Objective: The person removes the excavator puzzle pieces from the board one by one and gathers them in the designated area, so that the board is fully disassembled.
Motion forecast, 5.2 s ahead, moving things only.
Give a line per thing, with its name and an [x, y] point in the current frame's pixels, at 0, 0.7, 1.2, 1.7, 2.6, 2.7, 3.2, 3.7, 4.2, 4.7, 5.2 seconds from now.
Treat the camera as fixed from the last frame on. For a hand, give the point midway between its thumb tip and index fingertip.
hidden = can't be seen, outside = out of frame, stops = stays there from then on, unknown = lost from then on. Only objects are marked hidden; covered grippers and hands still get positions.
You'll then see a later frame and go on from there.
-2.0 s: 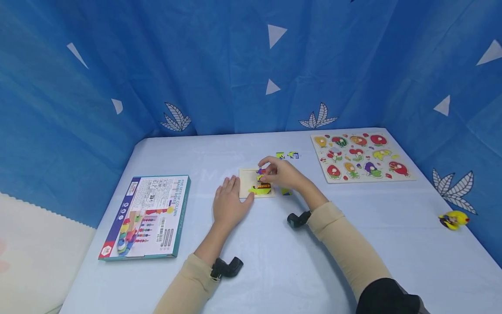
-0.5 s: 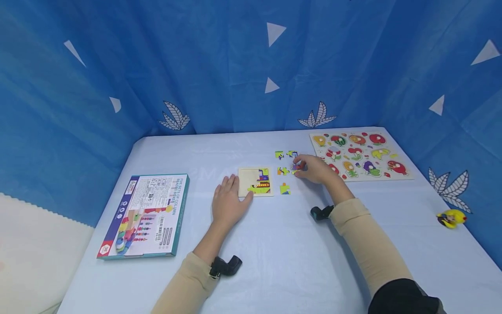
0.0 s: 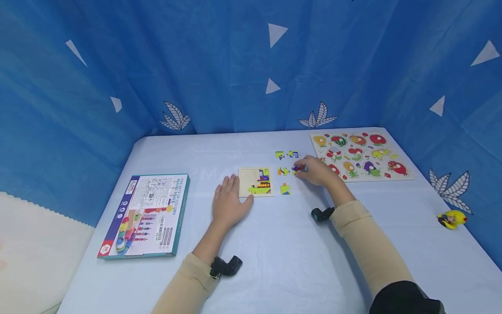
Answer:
right hand: [296, 171] [269, 178] [253, 189] [252, 191] [252, 190] stops

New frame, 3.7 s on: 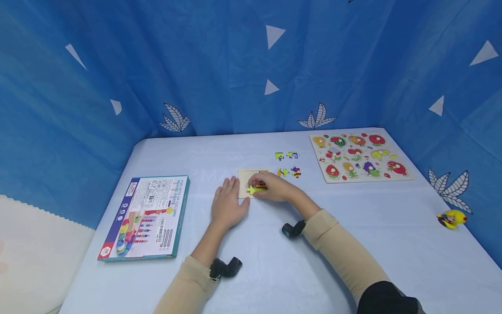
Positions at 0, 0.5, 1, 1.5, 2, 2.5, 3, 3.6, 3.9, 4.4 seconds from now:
lime green edge jigsaw piece: [253, 190] [252, 190] [252, 190] [251, 188] [255, 185] [287, 184] [299, 188] stops
right hand: [250, 191] [249, 191] [249, 190] [249, 189] [253, 185] [286, 184] [298, 189] stops

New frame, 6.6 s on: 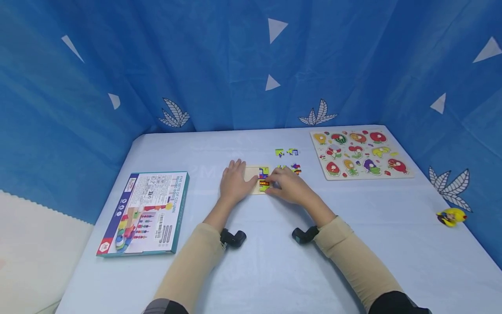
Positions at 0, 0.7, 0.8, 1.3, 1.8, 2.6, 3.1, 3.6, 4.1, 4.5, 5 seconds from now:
yellow and red striped corner jigsaw piece: [264, 186] [265, 186] [264, 186] [265, 186] [285, 184] [317, 184] stops
right hand: [265, 188] [263, 189] [263, 189] [263, 190] [284, 187] [315, 187] [308, 183] [273, 184] [263, 181] stops

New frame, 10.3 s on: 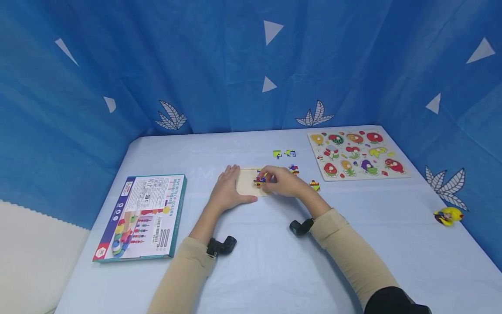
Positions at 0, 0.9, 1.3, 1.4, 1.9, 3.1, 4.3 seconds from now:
purple and orange edge jigsaw piece: [260, 181] [308, 167] stops
right hand: [260, 184] [308, 167] [309, 169] [309, 170] [307, 172] [266, 176] [259, 179]

